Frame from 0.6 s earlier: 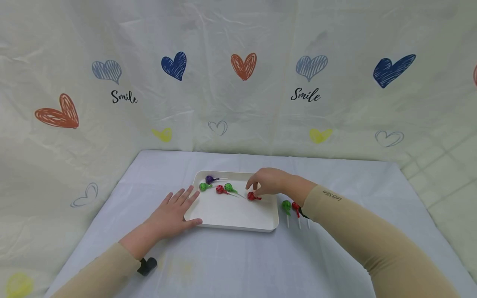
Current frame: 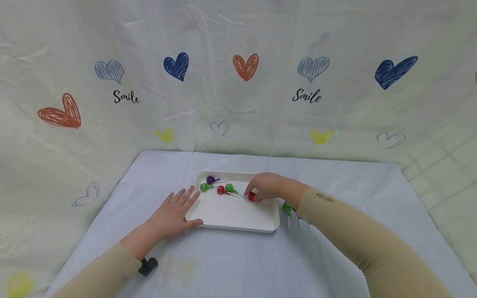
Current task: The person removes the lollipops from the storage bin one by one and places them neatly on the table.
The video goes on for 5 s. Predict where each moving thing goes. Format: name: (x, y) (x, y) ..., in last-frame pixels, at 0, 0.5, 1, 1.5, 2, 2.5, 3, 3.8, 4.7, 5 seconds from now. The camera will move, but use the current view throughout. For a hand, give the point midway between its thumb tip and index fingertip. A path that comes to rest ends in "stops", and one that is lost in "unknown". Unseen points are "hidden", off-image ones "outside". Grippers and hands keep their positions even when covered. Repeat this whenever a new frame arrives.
red lollipop: (253, 197) (254, 196) (254, 192) (262, 188) (282, 189) (310, 198) (317, 208) stops
right hand: (256, 200) (258, 200) (257, 194) (266, 189) (288, 190) (315, 199) (322, 207) (319, 209) (321, 206) (321, 201)

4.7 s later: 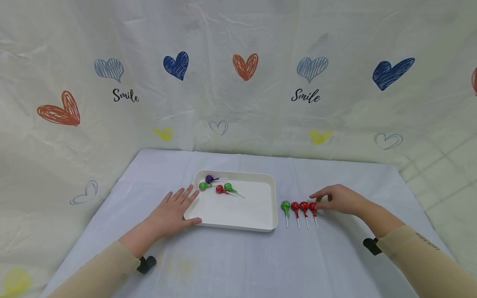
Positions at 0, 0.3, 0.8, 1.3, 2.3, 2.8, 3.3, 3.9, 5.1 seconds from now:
green lollipop: (229, 188) (229, 188) (229, 188) (229, 188) (229, 188) (229, 188) (234, 192) (239, 196) (270, 184)
right hand: (319, 205) (319, 200) (305, 194) (273, 185) (235, 187) (233, 190) (239, 194) (243, 198) (274, 185)

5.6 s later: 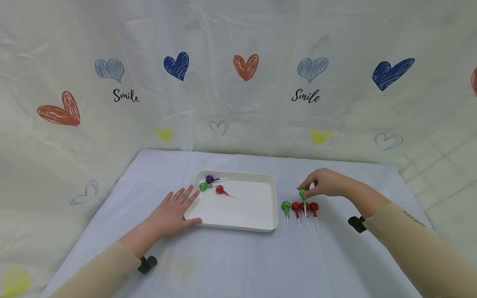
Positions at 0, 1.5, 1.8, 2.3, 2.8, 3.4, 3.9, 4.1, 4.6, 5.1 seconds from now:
green lollipop: (303, 194) (323, 208) stops
right hand: (308, 195) (327, 209) (326, 208) (328, 205) (324, 199) (305, 192) (280, 187) (271, 184) (251, 183) (236, 185)

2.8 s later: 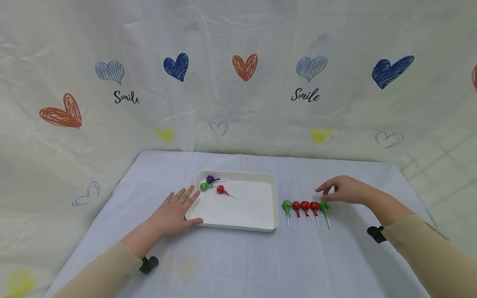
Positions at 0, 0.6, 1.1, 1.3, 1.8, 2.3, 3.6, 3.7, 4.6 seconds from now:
red lollipop: (221, 190) (221, 190) (221, 190) (221, 190) (221, 190) (221, 190) (228, 190) (229, 190) (234, 187)
right hand: (324, 198) (305, 191) (280, 186) (272, 184) (251, 183) (237, 184) (231, 195) (232, 196) (237, 191)

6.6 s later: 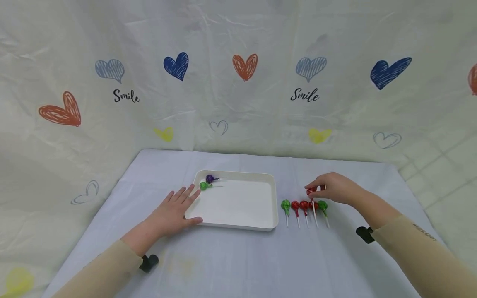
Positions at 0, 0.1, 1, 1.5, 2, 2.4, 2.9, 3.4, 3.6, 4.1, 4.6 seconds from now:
red lollipop: (310, 194) (316, 195) (332, 207) stops
right hand: (315, 195) (320, 197) (335, 209) (336, 206) (332, 199) (319, 191) (290, 183) (258, 180) (247, 180) (228, 185) (221, 187)

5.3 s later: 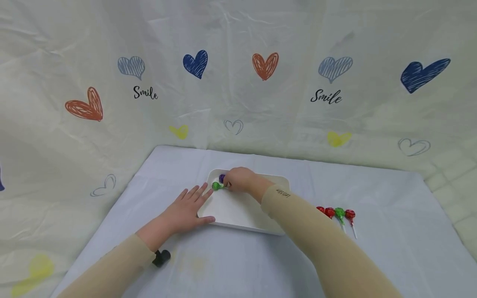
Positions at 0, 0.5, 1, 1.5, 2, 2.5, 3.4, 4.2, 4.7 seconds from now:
green lollipop: (216, 186) (223, 190) (236, 192) (237, 191) (237, 191) (238, 193) (246, 188) (271, 181) (301, 186)
right hand: (233, 189) (241, 190) (255, 192) (250, 191) (241, 192) (243, 195) (251, 191) (276, 183) (307, 188)

